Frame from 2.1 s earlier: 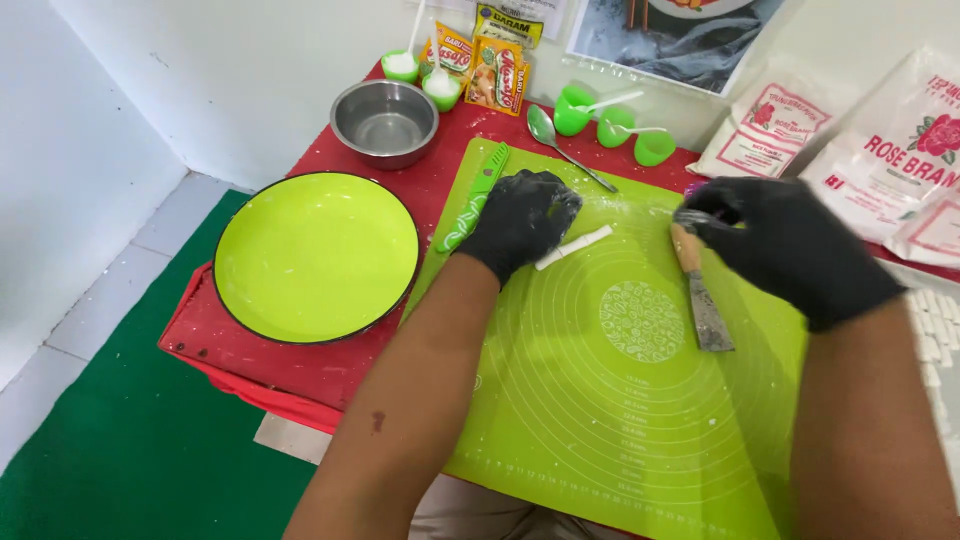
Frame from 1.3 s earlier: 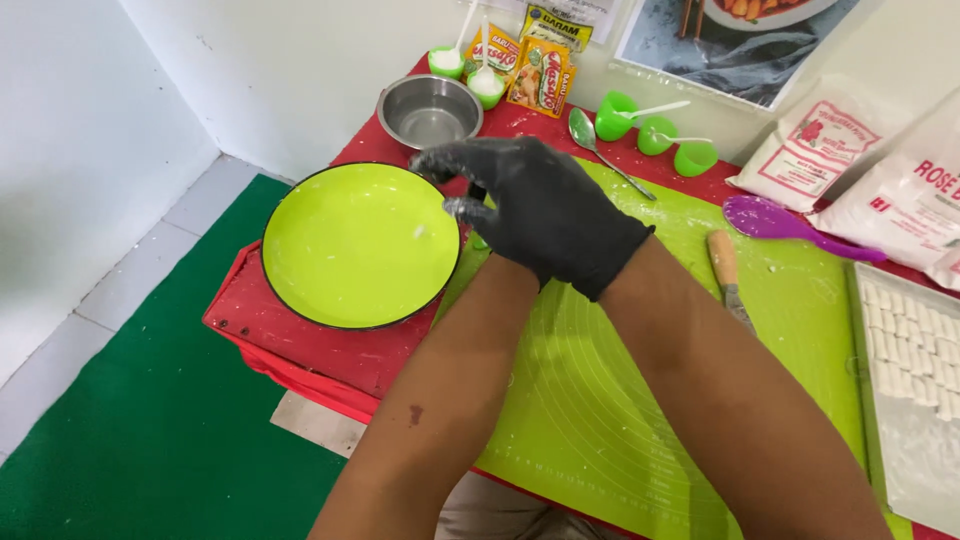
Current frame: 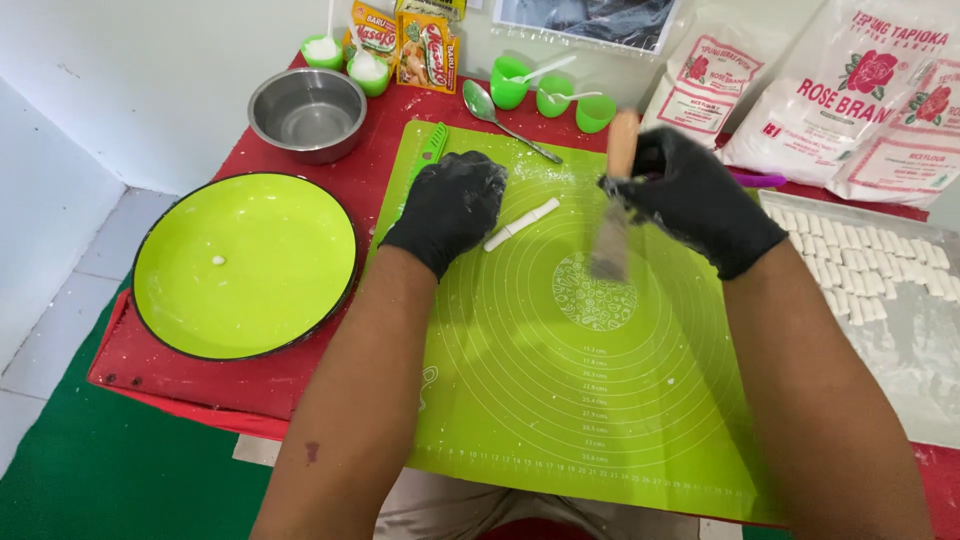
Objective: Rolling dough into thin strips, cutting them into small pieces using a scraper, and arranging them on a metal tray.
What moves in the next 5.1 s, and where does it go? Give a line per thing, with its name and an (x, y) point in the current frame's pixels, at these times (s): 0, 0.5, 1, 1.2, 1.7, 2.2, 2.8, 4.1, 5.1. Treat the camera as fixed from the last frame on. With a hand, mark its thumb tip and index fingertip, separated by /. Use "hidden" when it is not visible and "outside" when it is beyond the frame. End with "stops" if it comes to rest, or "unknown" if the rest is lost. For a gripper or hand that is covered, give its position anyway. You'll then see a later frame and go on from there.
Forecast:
metal scraper with wooden handle: (615, 198) (543, 167) (531, 175) (531, 175) (526, 177) (534, 178) (535, 174) (549, 167) (546, 169)
left hand: (506, 186)/(495, 187) (479, 193)/(494, 184) (481, 194)/(490, 188) (480, 200)/(494, 186) (479, 196)/(495, 186) (480, 192)/(488, 193) (482, 176)/(499, 168) (482, 309)/(478, 256) (480, 309)/(479, 256)
right hand: (614, 191)/(622, 154) (540, 165)/(570, 119) (526, 169)/(556, 131) (525, 168)/(554, 127) (518, 172)/(544, 134) (527, 171)/(571, 123) (529, 167)/(558, 126) (543, 159)/(576, 111) (544, 156)/(572, 116)

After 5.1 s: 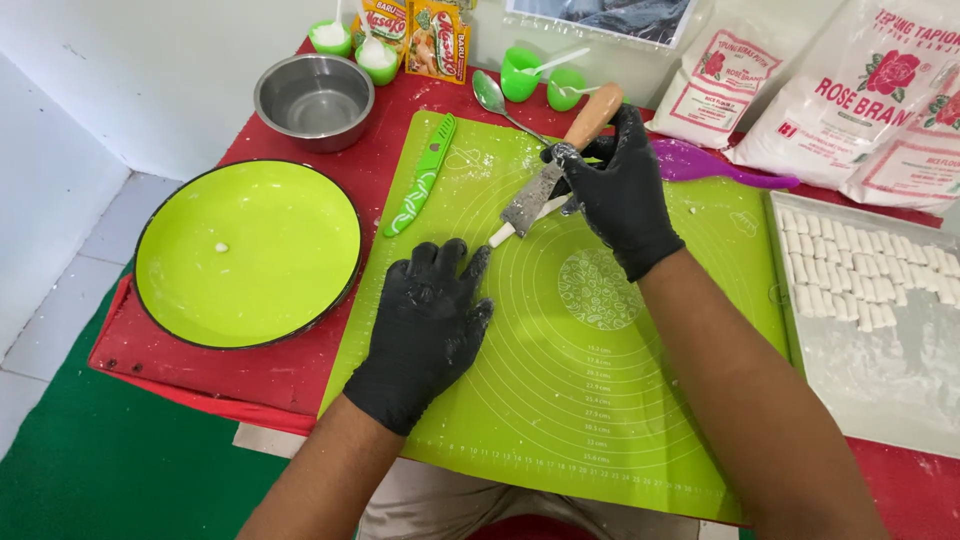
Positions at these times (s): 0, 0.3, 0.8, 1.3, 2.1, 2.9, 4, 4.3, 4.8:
metal scraper with wooden handle: (558, 162) (558, 161) (550, 163) (558, 166) (556, 169) (553, 171) (548, 180) (552, 179) (605, 127)
short white dough cylinder: (501, 235) (501, 235) (501, 235) (501, 235) (499, 236) (498, 238) (497, 239) (502, 230) (529, 149)
left hand: (486, 302)/(487, 248) (485, 304)/(488, 250) (483, 303)/(487, 249) (486, 307)/(488, 260) (485, 308)/(488, 258) (485, 308)/(488, 258) (486, 306)/(488, 258) (479, 300)/(486, 255) (516, 285)/(517, 240)
right hand: (556, 148)/(586, 108) (552, 149)/(584, 106) (539, 155)/(573, 104) (551, 147)/(580, 118) (552, 150)/(574, 131) (557, 158)/(577, 135) (543, 169)/(556, 151) (553, 168)/(562, 156) (636, 105)/(630, 111)

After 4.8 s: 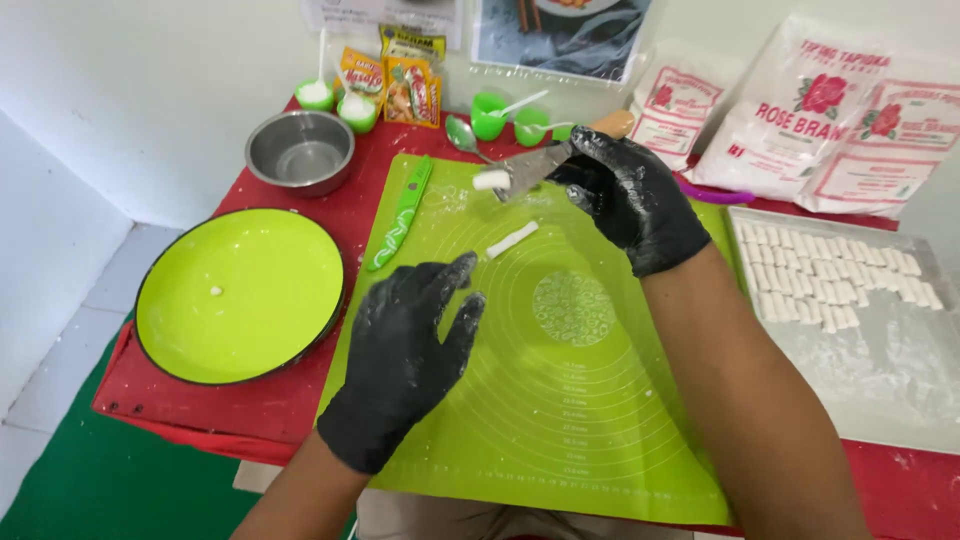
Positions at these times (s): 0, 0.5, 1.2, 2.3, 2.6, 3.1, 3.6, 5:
metal scraper with wooden handle: (558, 156) (627, 166) (832, 310) (822, 331) (794, 331) (784, 329) (785, 330) (796, 349)
short white dough cylinder: (490, 180) (538, 155) (811, 247) (805, 307) (784, 299) (774, 295) stops
left hand: (480, 303)/(477, 262) (585, 196)/(599, 196) (801, 303)/(796, 323) (723, 327)/(748, 297) (722, 324)/(747, 294) (720, 325)/(745, 295) (719, 325)/(746, 294) (708, 329)/(741, 298)
right hand: (583, 135)/(579, 141) (671, 163)/(647, 157) (829, 341)/(870, 291) (836, 385)/(813, 319) (814, 379)/(791, 310) (793, 383)/(783, 306) (796, 383)/(780, 304) (803, 365)/(780, 336)

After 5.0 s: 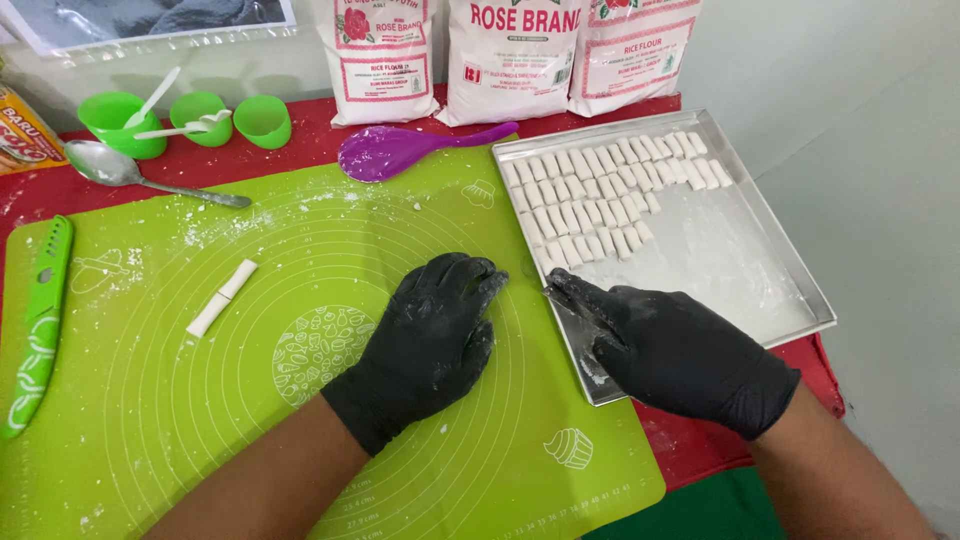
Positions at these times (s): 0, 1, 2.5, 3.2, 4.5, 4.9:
metal scraper with wooden handle: (582, 310) (635, 245) (607, 226) (600, 231) (607, 240) (587, 246)
right hand: (586, 333)/(569, 294) (646, 270)/(633, 220) (609, 234)/(602, 198) (596, 244)/(596, 198) (611, 250)/(594, 226) (593, 255)/(581, 224)

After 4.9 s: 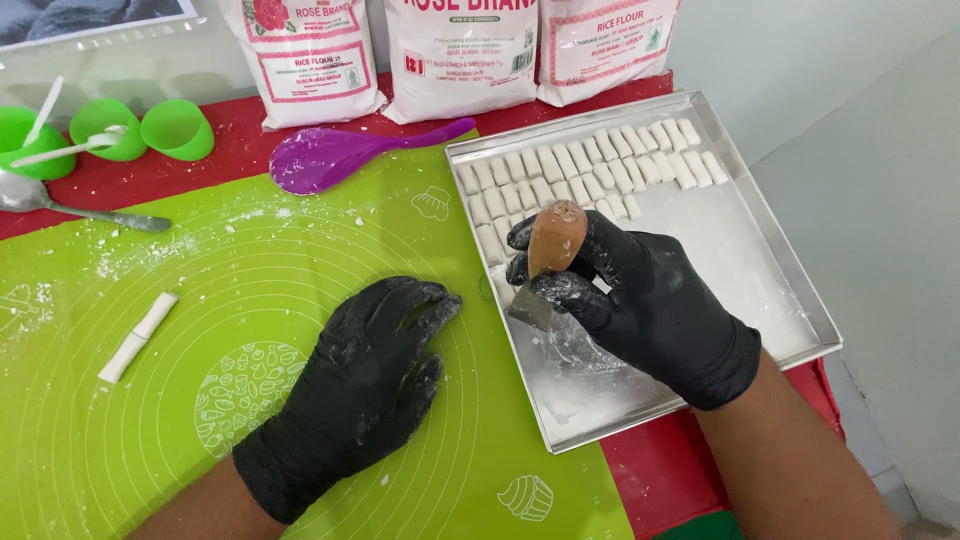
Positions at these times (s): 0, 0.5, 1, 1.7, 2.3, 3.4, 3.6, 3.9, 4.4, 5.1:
metal scraper with wooden handle: (543, 274) (544, 267) (546, 267) (552, 260) (554, 258) (539, 261) (539, 259) (567, 252) (665, 222) (435, 298)
left hand: (427, 359)/(455, 305) (431, 359)/(455, 305) (429, 361)/(455, 305) (431, 359)/(455, 304) (429, 359)/(455, 307) (439, 367)/(475, 308) (437, 364)/(474, 307) (435, 364)/(466, 308) (437, 363)/(453, 301) (68, 443)/outside
right hand: (548, 287)/(537, 247) (550, 281)/(537, 228) (550, 281)/(535, 234) (559, 272)/(542, 221) (542, 278)/(556, 216) (522, 277)/(539, 229) (527, 280)/(545, 226) (551, 276)/(575, 216) (675, 185)/(646, 161) (430, 282)/(431, 245)

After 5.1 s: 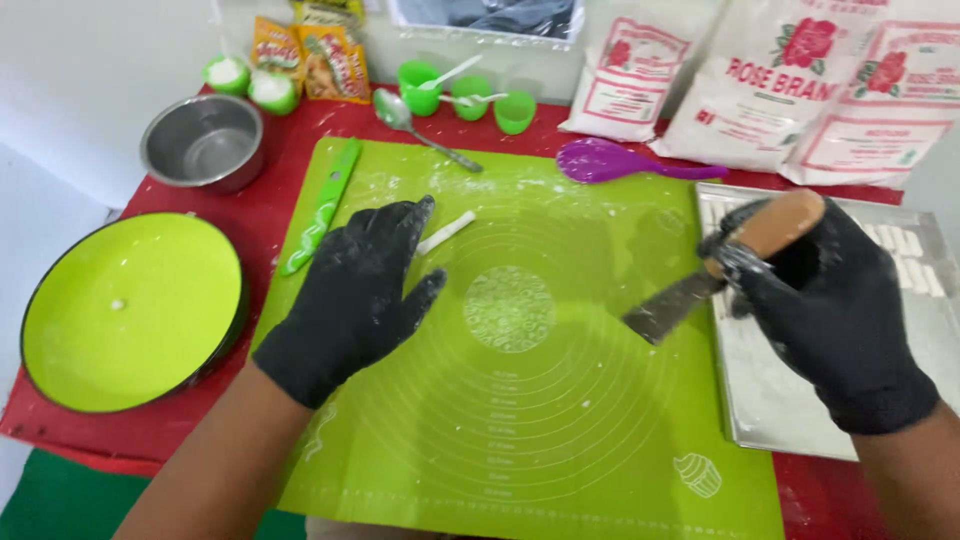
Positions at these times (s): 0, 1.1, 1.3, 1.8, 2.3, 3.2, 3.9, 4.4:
metal scraper with wooden handle: (717, 270) (451, 181) (452, 182) (453, 182) (445, 185) (446, 174) (459, 170) (458, 172)
left hand: (438, 270)/(429, 204) (441, 290)/(410, 219) stops
right hand: (723, 256)/(732, 232) (445, 165)/(464, 143) (445, 165)/(462, 142) (444, 167)/(466, 136) (429, 169)/(460, 151) (437, 155)/(452, 115) (463, 143)/(466, 125) (458, 146)/(469, 127)

